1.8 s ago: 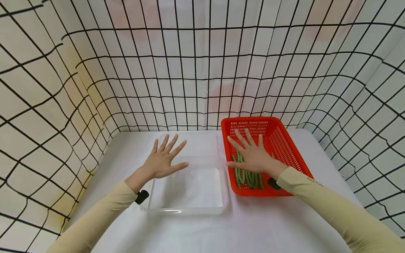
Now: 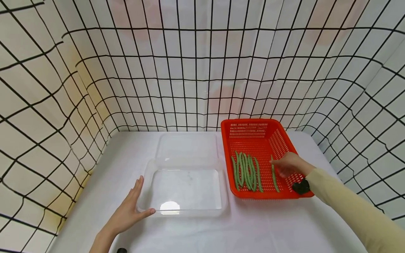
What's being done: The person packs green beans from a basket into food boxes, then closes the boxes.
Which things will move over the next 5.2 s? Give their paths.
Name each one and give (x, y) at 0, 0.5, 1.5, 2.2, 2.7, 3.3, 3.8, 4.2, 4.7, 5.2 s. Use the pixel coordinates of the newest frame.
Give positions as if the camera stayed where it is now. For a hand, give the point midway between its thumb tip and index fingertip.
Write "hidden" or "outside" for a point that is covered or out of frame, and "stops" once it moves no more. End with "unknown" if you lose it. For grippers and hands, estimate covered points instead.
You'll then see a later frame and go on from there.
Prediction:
green bean: (273, 174) (273, 174) (272, 172) (249, 155) (212, 158) (185, 173) (179, 181) (176, 187) (174, 190) (174, 190)
right hand: (275, 166) (275, 172) (273, 174) (250, 156) (214, 158) (186, 174) (180, 184) (178, 189) (178, 192) (188, 170)

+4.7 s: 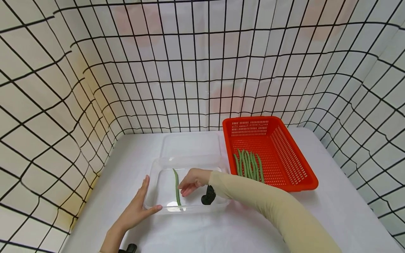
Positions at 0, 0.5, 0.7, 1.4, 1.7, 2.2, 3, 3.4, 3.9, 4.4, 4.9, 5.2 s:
green bean: (261, 169) (261, 169) (261, 169) (261, 169) (261, 169) (261, 169) (260, 170) (261, 167) (254, 156) (236, 158) (210, 160) (200, 167)
right hand: (182, 189) (191, 168) (205, 156) (252, 151) (258, 158) (260, 166) (261, 166) (263, 162) (256, 152) (238, 147) (212, 153) (201, 161)

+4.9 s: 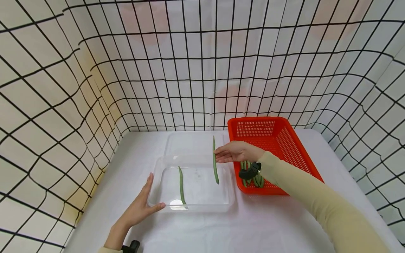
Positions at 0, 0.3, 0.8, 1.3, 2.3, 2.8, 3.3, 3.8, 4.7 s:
green bean: (215, 160) (203, 167) (194, 178) (191, 182) (191, 186) stops
right hand: (217, 153) (205, 160) (196, 171) (193, 176) (204, 161) (240, 144) (260, 152) (262, 163) (264, 165)

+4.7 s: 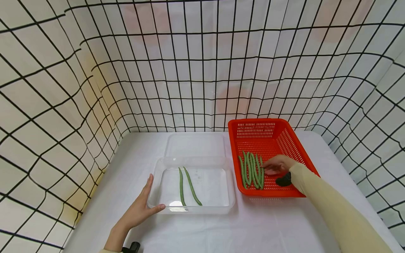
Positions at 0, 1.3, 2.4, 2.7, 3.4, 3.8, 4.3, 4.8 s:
green bean: (262, 172) (234, 156) (199, 176) (198, 182) (199, 187) stops
right hand: (264, 166) (236, 148) (202, 169) (201, 175) (201, 180) (202, 177) (218, 157) (251, 154)

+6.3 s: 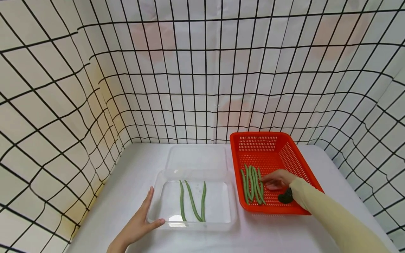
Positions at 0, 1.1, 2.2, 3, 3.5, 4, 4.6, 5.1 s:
green bean: (261, 186) (263, 182) (242, 166) (210, 182) (202, 193) (200, 196) (197, 200) (197, 200)
right hand: (263, 180) (264, 177) (246, 162) (213, 176) (204, 186) (203, 192) (204, 192) (211, 174)

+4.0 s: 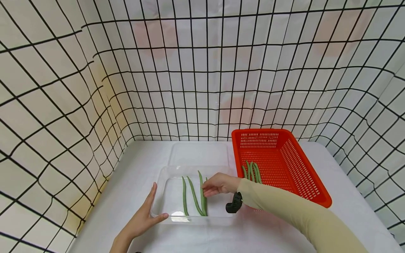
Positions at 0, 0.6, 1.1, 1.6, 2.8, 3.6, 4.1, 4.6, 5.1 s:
green bean: (259, 175) (259, 175) (259, 175) (259, 175) (259, 175) (260, 179) (264, 177) (258, 171) (243, 165)
right hand: (205, 188) (206, 188) (213, 170) (245, 159) (265, 177) (260, 177) (265, 172) (261, 165) (245, 161)

